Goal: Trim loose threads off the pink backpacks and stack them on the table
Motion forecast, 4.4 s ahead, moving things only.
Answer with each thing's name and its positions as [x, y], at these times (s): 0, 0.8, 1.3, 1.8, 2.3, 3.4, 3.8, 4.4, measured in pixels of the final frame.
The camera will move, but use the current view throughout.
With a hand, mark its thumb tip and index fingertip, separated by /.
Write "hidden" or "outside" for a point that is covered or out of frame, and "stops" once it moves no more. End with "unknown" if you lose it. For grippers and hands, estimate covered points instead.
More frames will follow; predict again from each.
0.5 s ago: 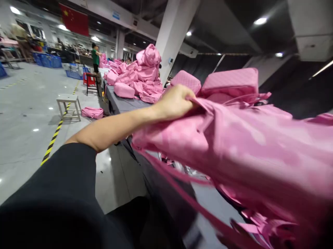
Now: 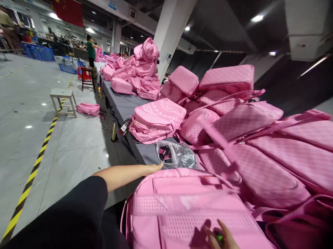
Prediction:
pink backpack: [212, 187] [195, 232] [193, 223] [203, 222] [201, 221] [192, 220] [189, 220] [195, 222]

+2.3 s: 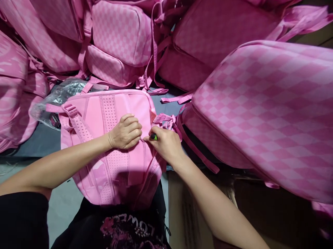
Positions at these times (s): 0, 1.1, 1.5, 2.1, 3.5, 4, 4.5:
pink backpack: [113, 147] [112, 153] [112, 154] [108, 157] [107, 167] [117, 165] [118, 163]
green pen-shaped tool: [153, 137] [144, 138] [170, 128] [144, 120] [144, 122] [144, 127] [151, 122]
left hand: [138, 138]/[140, 136] [138, 136]/[142, 133] [123, 97]/[119, 92] [117, 99]/[115, 93] [119, 106]/[115, 96] [121, 106]/[118, 96] [129, 100]/[136, 91]
right hand: [145, 136]/[150, 136] [143, 135]/[143, 133] [144, 125]/[144, 127] [145, 119]/[140, 113] [124, 107]/[129, 112] [134, 103]/[136, 113] [139, 101]/[144, 109]

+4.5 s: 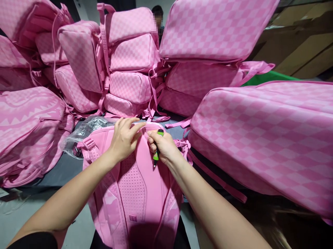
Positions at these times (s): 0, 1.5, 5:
pink backpack: [133, 187] [118, 169] [128, 175]
green pen-shaped tool: [158, 147] hidden [181, 151]
left hand: [139, 131]/[144, 125] [147, 136]/[146, 135] [147, 130]/[147, 131]

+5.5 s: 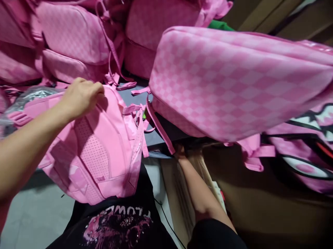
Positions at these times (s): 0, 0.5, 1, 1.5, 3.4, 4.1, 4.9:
pink backpack: [88, 145] [88, 142] [97, 154] [89, 161] [79, 153] [82, 152] [81, 149]
green pen-shaped tool: [144, 116] [144, 116] [144, 116] [144, 116] hidden [148, 113] [119, 137]
red and black thread snips: hidden hidden [152, 148] [79, 133] [130, 108] [126, 102] [126, 102]
left hand: [102, 95]/[102, 96] [105, 95]/[102, 98] [52, 98]/[60, 107] [7, 109]/[25, 116] unknown

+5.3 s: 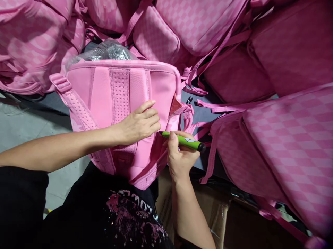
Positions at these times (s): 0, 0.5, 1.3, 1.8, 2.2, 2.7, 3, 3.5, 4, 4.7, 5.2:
pink backpack: [122, 121] [119, 121] [118, 124] [120, 118] [120, 119] [124, 120] [121, 108] [147, 155] [150, 152] [153, 155] [149, 155]
green pen-shaped tool: [182, 140] [181, 137] [184, 137] [184, 129] [182, 125] [184, 133] hidden [174, 184] [158, 152] [165, 150] [164, 142]
left hand: [156, 123]/[152, 127] [155, 125]/[151, 129] [153, 126]/[149, 131] [156, 121]/[154, 123] [156, 121]/[154, 122] [156, 120]/[151, 122] [150, 149]/[138, 139] [130, 133]/[131, 128] [150, 118]/[160, 105] [150, 121]/[172, 105] [149, 121]/[166, 102]
right hand: [171, 133]/[170, 133] [170, 131]/[168, 133] [172, 134]/[171, 134] [170, 126]/[169, 128] [170, 122]/[168, 127] [168, 128]/[166, 133] [210, 212]/[214, 170] [169, 163]/[160, 162] [149, 146]/[145, 139] [157, 148]/[156, 139] [155, 139]/[149, 138]

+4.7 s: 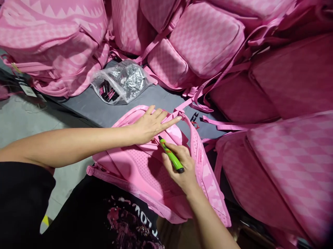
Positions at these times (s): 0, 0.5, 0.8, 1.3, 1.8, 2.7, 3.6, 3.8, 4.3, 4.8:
pink backpack: [156, 165] [152, 162] [152, 161] [150, 157] [152, 157] [152, 160] [152, 162] [155, 164] stops
green pen-shaped tool: [171, 155] [171, 150] [171, 150] [170, 149] [164, 144] [160, 143] [158, 142] [158, 142] [149, 138] [151, 139]
left hand: [158, 130]/[179, 117] [157, 129]/[175, 114] [158, 126]/[173, 116] [154, 125]/[172, 116] [150, 126]/[169, 114] [150, 123]/[167, 114] [146, 124]/[164, 110] [134, 131]/[156, 102] [131, 123]/[156, 104] [126, 123]/[148, 99]
right hand: [163, 155]/[163, 146] [162, 146]/[156, 145] [163, 148]/[157, 144] [162, 147]/[156, 142] [155, 142]/[149, 138] [152, 137]/[149, 135] [153, 140]/[148, 135] [150, 140]/[146, 135] [143, 137]/[140, 131] [145, 138]/[140, 131]

